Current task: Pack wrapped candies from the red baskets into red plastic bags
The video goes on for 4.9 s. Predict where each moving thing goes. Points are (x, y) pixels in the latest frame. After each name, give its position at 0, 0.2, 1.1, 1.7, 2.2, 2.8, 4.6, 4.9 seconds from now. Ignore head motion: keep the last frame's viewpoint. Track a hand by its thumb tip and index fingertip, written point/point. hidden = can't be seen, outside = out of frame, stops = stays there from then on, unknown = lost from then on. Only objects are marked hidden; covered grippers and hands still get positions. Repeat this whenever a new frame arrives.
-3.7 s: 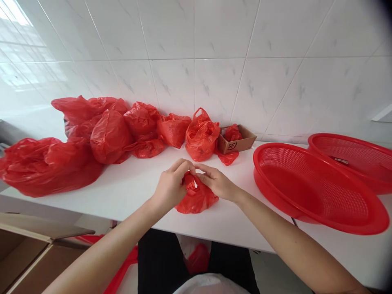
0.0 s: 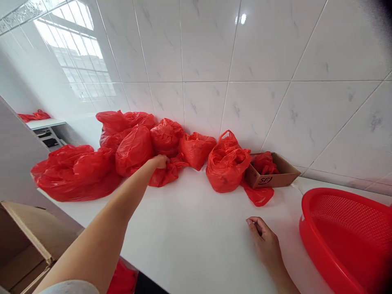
red plastic bag: (165, 171) (164, 174) (157, 168) (168, 166) (163, 165) stops
red perforated basket: hidden hidden hidden hidden hidden hidden (276, 281) (363, 286)
small red candy with gold lettering: hidden hidden hidden hidden hidden hidden (222, 210) (279, 217)
dark red candy with white rectangular label: hidden hidden hidden hidden hidden hidden (253, 215) (316, 233)
maroon candy with white cloud-shaped label: hidden hidden hidden hidden hidden hidden (302, 269) outside
small red and white candy: hidden hidden hidden hidden hidden hidden (297, 250) (370, 274)
left hand: (171, 166)/(171, 164) (170, 169)/(170, 166) (163, 159)/(162, 156) (176, 161)/(178, 155) unknown
right hand: (248, 222)/(249, 230) (247, 222)/(248, 229) (247, 221)/(247, 228) (247, 221)/(248, 228) (248, 221)/(248, 228) (247, 225)/(241, 226) outside outside

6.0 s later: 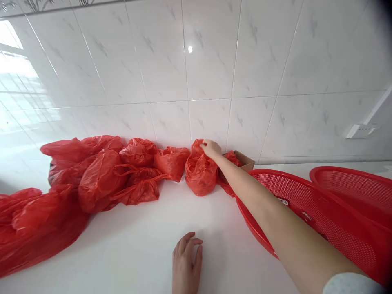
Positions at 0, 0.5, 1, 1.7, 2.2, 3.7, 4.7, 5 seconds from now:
red plastic bag: (198, 148) (182, 241) (218, 258) (201, 234) (203, 293) (222, 293) (208, 260) (215, 268)
left hand: (199, 246)/(202, 244) (179, 243)/(186, 228) (158, 257)/(154, 257) unknown
right hand: (199, 147)/(201, 147) (202, 248)/(187, 243) (263, 209)/(262, 206) (206, 271)/(202, 231) (252, 206)/(242, 203) unknown

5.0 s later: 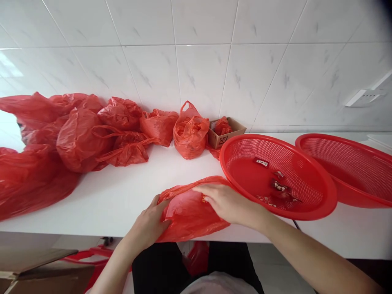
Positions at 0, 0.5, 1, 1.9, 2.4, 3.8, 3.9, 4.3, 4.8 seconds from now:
red plastic bag: (191, 211) (200, 211) (198, 208) (197, 208) (199, 209) (187, 205) (187, 205) (187, 205) (198, 203)
dark red candy with white rectangular label: (262, 163) (244, 170) (220, 178) (202, 207) (198, 207) stops
maroon candy with white cloud-shaped label: (279, 187) (279, 187) (279, 187) (279, 187) (279, 187) (279, 187) (279, 187) (271, 183) (258, 178)
left hand: (166, 217)/(175, 196) (173, 215)/(178, 199) (169, 212)/(173, 198) (174, 209)/(174, 191) (173, 209)/(172, 192) (196, 201)/(197, 212) (194, 200)/(195, 211) (159, 199)/(162, 205) (170, 218)/(172, 206)
right hand: (211, 194)/(195, 186) (256, 168)/(249, 163) (222, 169)/(213, 164) (214, 198)/(204, 197) (212, 192)/(207, 185) (209, 206)/(204, 196) (207, 204)/(202, 195) (244, 175)/(237, 167) (275, 188)/(274, 185)

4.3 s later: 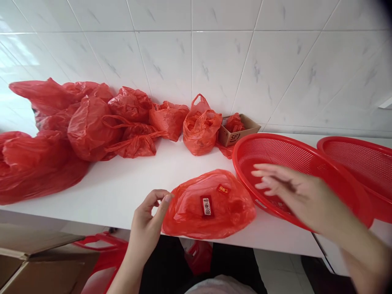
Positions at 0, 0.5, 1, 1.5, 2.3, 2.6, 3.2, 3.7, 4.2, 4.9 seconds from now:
maroon candy with white cloud-shaped label: (290, 189) (278, 182) (260, 171) (213, 201) (191, 202) stops
red candy packet with gold and white pattern: (286, 208) (286, 208) (286, 208) (286, 208) hidden hidden (213, 197) (210, 198) (208, 200) (195, 196)
small red and white candy: (300, 185) (300, 185) (300, 185) (300, 185) (300, 185) (300, 185) (300, 185) (300, 185) (267, 186) (232, 186)
left hand: (169, 195)/(171, 201) (178, 216)/(180, 204) (174, 212)/(175, 202) (210, 207)/(212, 210) (184, 209)/(187, 196) (179, 211)/(181, 203) (208, 208)/(213, 207) (196, 199)/(197, 213) (194, 198)/(193, 212) (188, 197)/(189, 191)
right hand: (265, 177)/(255, 167) (291, 193)/(290, 190) (263, 172)/(257, 162) (220, 203)/(215, 180) unknown

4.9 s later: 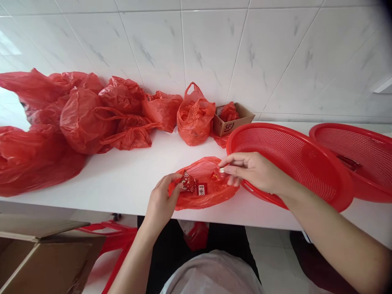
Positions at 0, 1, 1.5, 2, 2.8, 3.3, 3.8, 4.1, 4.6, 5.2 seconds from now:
red plastic bag: (203, 184) (203, 184) (203, 184) (199, 186) (192, 185) (196, 189) (185, 166) (196, 166) (180, 181) (165, 207)
red perforated basket: (289, 169) (289, 169) (289, 169) (285, 165) (278, 156) (295, 159) stops
small red and white candy: (221, 171) (202, 181) (202, 181) (202, 181) (202, 181) (202, 181) hidden hidden hidden hidden
left hand: (182, 184)/(182, 178) (170, 186)/(170, 185) (169, 192)/(163, 181) (168, 193)/(165, 184) (156, 192)/(156, 193) (160, 196)/(158, 191) unknown

